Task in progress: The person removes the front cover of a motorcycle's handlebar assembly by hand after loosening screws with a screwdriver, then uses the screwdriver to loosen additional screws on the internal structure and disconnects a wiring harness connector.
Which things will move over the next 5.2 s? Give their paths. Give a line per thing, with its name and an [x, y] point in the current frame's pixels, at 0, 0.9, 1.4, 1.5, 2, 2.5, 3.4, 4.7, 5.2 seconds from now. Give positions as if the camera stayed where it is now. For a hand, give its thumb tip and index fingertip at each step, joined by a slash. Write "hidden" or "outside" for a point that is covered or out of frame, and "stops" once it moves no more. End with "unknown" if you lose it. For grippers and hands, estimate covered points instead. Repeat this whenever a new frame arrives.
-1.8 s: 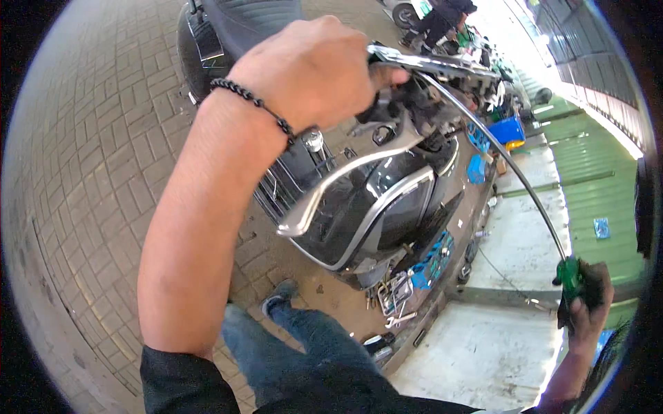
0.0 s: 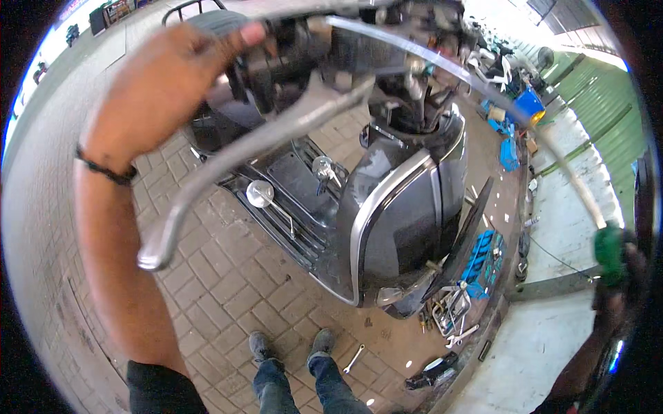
long screwdriver with green and black handle: [554, 157] [532, 147] [529, 147] [538, 144] [564, 156] [564, 157] [576, 157] [580, 175] [586, 156]
left hand: [259, 37]/[208, 72] [270, 45]/[218, 81] [272, 43]/[222, 78] [264, 43]/[216, 80] [276, 46]/[231, 81] [271, 45]/[224, 83] [269, 42]/[221, 83] [271, 37]/[220, 87] [273, 38]/[213, 88]
right hand: [627, 264]/[626, 237] [615, 277]/[621, 225] [616, 261]/[615, 212] unknown

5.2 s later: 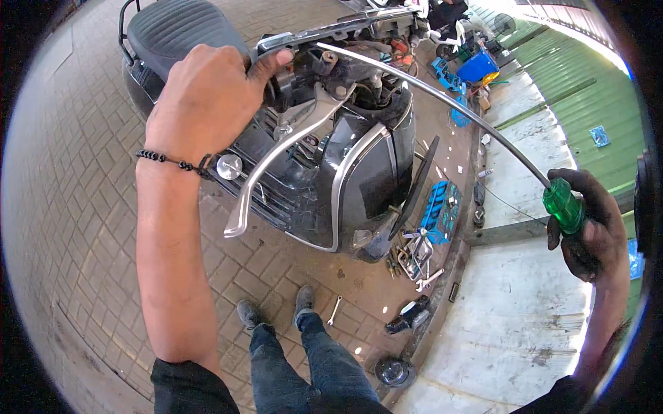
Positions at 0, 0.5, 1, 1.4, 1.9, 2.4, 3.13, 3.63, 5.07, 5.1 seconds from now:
long screwdriver with green and black handle: [497, 137] [490, 139] [480, 145] [472, 158] [472, 148] [472, 155] [480, 156] [487, 151] [576, 209] [584, 212]
left hand: [286, 54]/[227, 88] [284, 54]/[230, 86] [284, 56]/[228, 93] [291, 53]/[237, 89] [285, 54]/[225, 82] [278, 53]/[223, 88] [280, 54]/[226, 85] [280, 54]/[227, 80] [266, 62]/[264, 26] [266, 61]/[276, 21]
right hand: [586, 224]/[550, 176] [584, 218]/[550, 184] [543, 254]/[550, 188] [524, 258]/[533, 198] [546, 251]/[538, 196] [553, 265]/[571, 212] [573, 275]/[580, 237] [573, 268]/[588, 232] [552, 262]/[572, 215] [559, 266]/[575, 218]

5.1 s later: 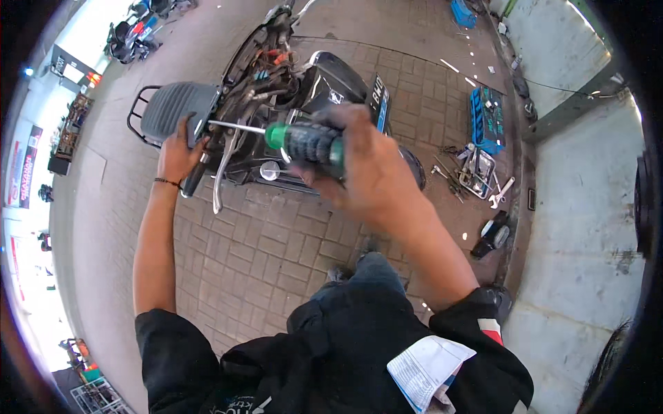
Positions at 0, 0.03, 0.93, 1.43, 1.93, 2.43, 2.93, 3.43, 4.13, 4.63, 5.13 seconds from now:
long screwdriver with green and black handle: [267, 132] [272, 129] [269, 123] [273, 117] [279, 110] [279, 113] [285, 96] [295, 99] [306, 109] [308, 104] [304, 101]
left hand: [204, 136]/[193, 121] [203, 137]/[193, 116] [211, 141]/[208, 126] [221, 130]/[223, 126] [219, 129]/[221, 127] [217, 129]/[215, 129] [214, 124]/[217, 125] [214, 120]/[218, 129] [219, 119]/[217, 127] stops
right hand: [304, 165]/[333, 109] [302, 167]/[332, 111] [301, 166]/[339, 102] [319, 149]/[349, 89] [327, 135]/[353, 80] [332, 136]/[344, 88] [334, 122]/[353, 69] [341, 121]/[354, 75] [349, 123]/[357, 92] [353, 115]/[354, 92] [352, 118]/[350, 83]

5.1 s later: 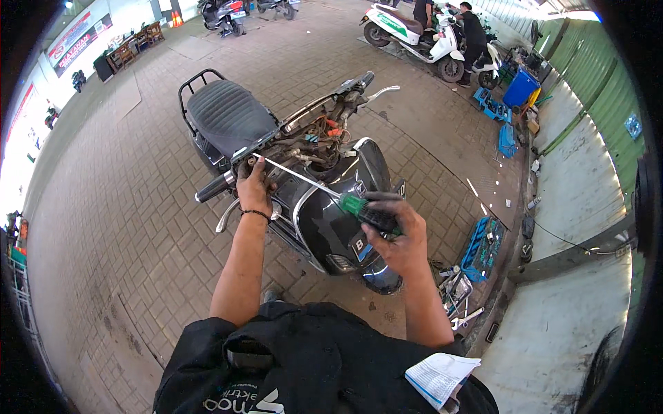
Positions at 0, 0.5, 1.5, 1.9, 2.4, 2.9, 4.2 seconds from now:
long screwdriver with green and black handle: [336, 195] [336, 195] [346, 168] [343, 175] [348, 175] [358, 214] [302, 198]
right hand: [365, 226]/[377, 199] [369, 221]/[381, 208] [383, 184]/[396, 158] [378, 197]/[390, 176] [383, 198]/[397, 179] [330, 159]/[334, 153] [256, 175]/[266, 154]

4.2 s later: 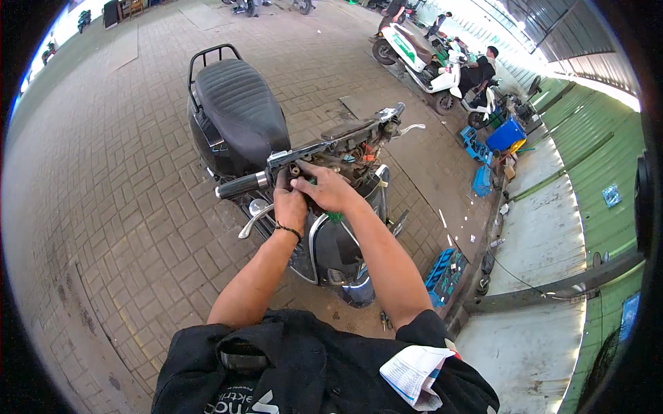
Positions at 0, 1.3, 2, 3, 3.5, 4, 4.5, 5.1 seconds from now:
long screwdriver with green and black handle: [336, 217] [329, 216] hidden hidden [332, 234] [326, 330] hidden hidden
left hand: [302, 179]/[298, 163] [301, 181]/[295, 165] [308, 181]/[304, 167] [308, 187]/[315, 177] [300, 215]/[308, 216] [293, 295]/[295, 305] [281, 260]/[284, 267] [279, 248]/[280, 251]
right hand: [294, 185]/[302, 162] [295, 180]/[298, 164] [302, 161]/[314, 163] [309, 171]/[321, 170] [336, 196]/[342, 200] [283, 306]/[292, 298] [342, 382]/[337, 387] [357, 305]/[353, 310]

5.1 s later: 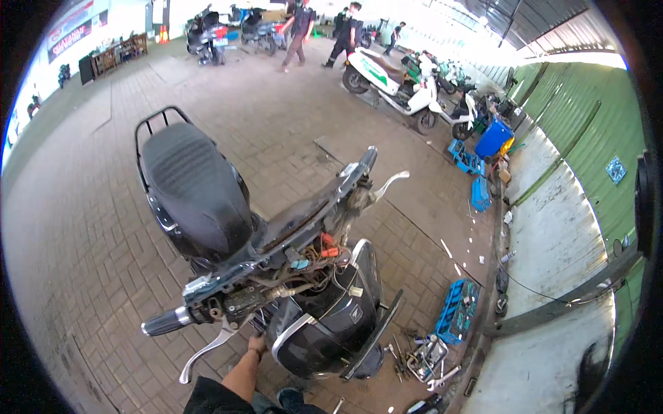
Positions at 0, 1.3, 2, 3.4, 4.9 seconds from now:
left hand: [264, 330]/[267, 331] [156, 283]/[176, 286] [187, 266]/[208, 274] [233, 268]/[232, 278] [220, 268]/[231, 275]
right hand: [358, 388]/[355, 392] [284, 386]/[291, 387] [283, 387]/[295, 387] [300, 405]/[311, 402] [297, 400]/[305, 399]

